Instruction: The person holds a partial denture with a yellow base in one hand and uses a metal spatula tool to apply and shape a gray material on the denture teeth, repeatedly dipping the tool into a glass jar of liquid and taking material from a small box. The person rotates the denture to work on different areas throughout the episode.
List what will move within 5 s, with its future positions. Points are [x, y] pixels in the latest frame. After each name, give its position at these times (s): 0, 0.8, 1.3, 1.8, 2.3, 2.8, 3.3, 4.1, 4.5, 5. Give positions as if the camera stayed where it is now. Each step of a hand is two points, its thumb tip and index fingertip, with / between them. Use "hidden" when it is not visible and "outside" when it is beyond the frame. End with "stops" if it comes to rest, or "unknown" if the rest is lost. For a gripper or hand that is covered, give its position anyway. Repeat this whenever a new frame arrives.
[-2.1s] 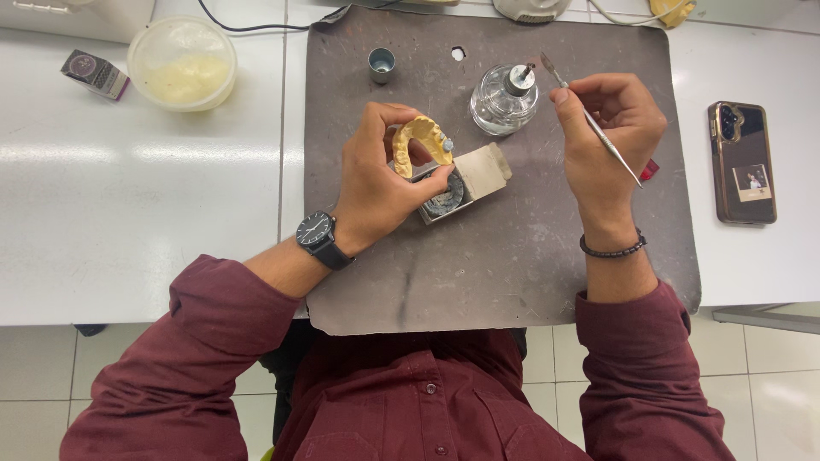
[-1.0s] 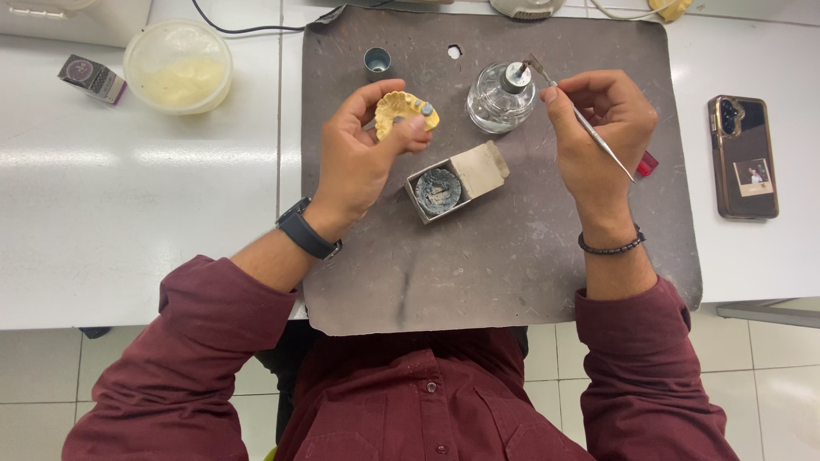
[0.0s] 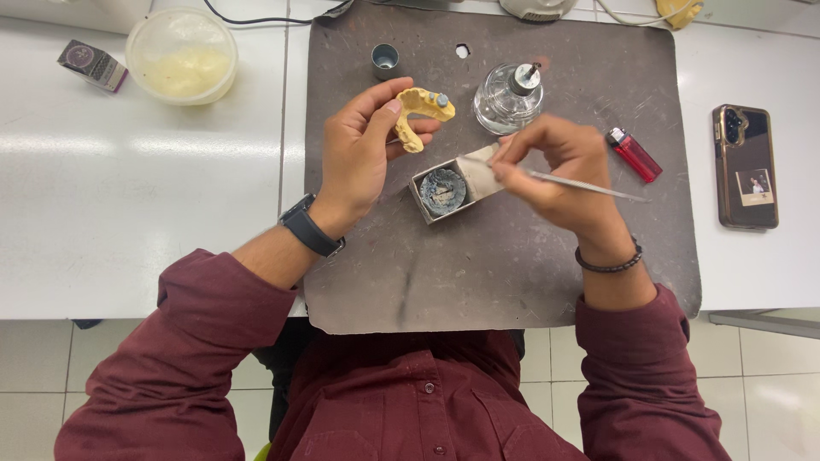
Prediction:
yellow dental arch model: [422, 113] [450, 149] [450, 151] [449, 152] [451, 153] [443, 141] [437, 137] [435, 138] [432, 144] [431, 148]
metal wax spatula: [553, 178] [574, 162] [571, 162] [571, 163] [573, 163] [596, 132] [578, 134] stops
left hand: [391, 101]/[410, 81] [431, 144]/[448, 120] [432, 145]/[448, 122] [432, 145]/[449, 123] [432, 146]/[449, 122] [421, 132]/[440, 111] [415, 127]/[434, 106] [414, 125]/[435, 108] [412, 127]/[437, 115] [403, 130]/[435, 119]
right hand: [497, 164]/[510, 161] [520, 141]/[538, 143] [513, 141]/[532, 147] [513, 141]/[532, 147] [515, 139]/[533, 142] [557, 95]/[574, 94] [548, 103]/[558, 97] stops

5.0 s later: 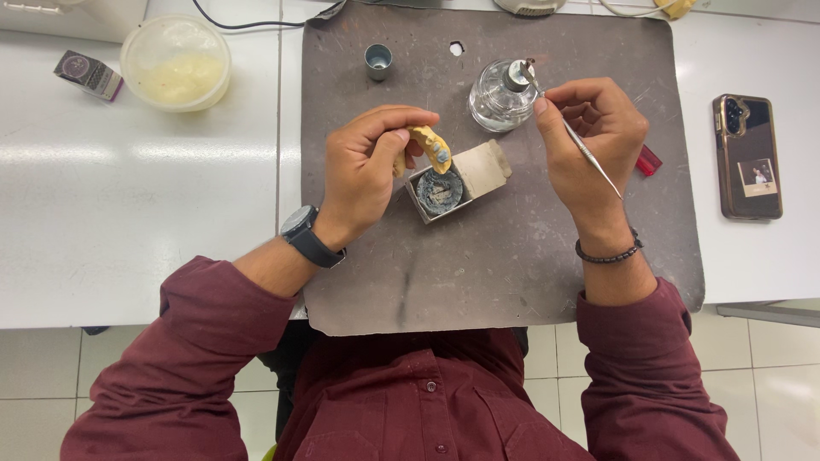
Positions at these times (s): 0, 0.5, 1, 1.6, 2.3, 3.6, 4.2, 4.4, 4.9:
yellow dental arch model: [427, 147] [423, 144] [429, 134] [418, 112] [425, 114] [450, 145] stops
metal wax spatula: [573, 132] [574, 131] [577, 124] [525, 189] [516, 194] [584, 164] stops
left hand: [399, 131]/[430, 119] [399, 127]/[424, 117] [407, 120]/[419, 108] [400, 115]/[402, 96] [407, 119]/[407, 102] [439, 167]/[437, 148] stops
right hand: [543, 100]/[554, 97] [545, 96]/[557, 95] [549, 91]/[566, 92] [477, 185]/[499, 187] [470, 186]/[487, 189] [522, 139]/[548, 154] [521, 139]/[548, 148] [519, 140]/[545, 155] [518, 141]/[542, 148]

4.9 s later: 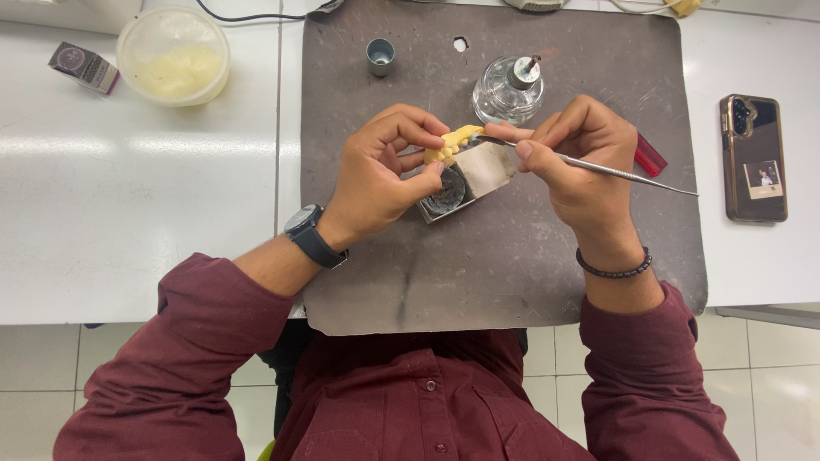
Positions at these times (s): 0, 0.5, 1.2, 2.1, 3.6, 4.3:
yellow dental arch model: [452, 142] [454, 142] [436, 131] [429, 132] [422, 125] [420, 126]
metal wax spatula: [586, 165] [591, 163] [638, 137] [630, 139] [594, 115] [594, 116]
left hand: [441, 165]/[439, 145] [442, 164]/[438, 145] [414, 129]/[416, 113] [410, 124]/[414, 111] [415, 118]/[419, 101] [417, 117]/[418, 103]
right hand: [521, 139]/[546, 147] [531, 134]/[554, 150] [602, 89]/[617, 109] [592, 93]/[608, 110] [566, 83]/[581, 81] [566, 86]/[583, 84]

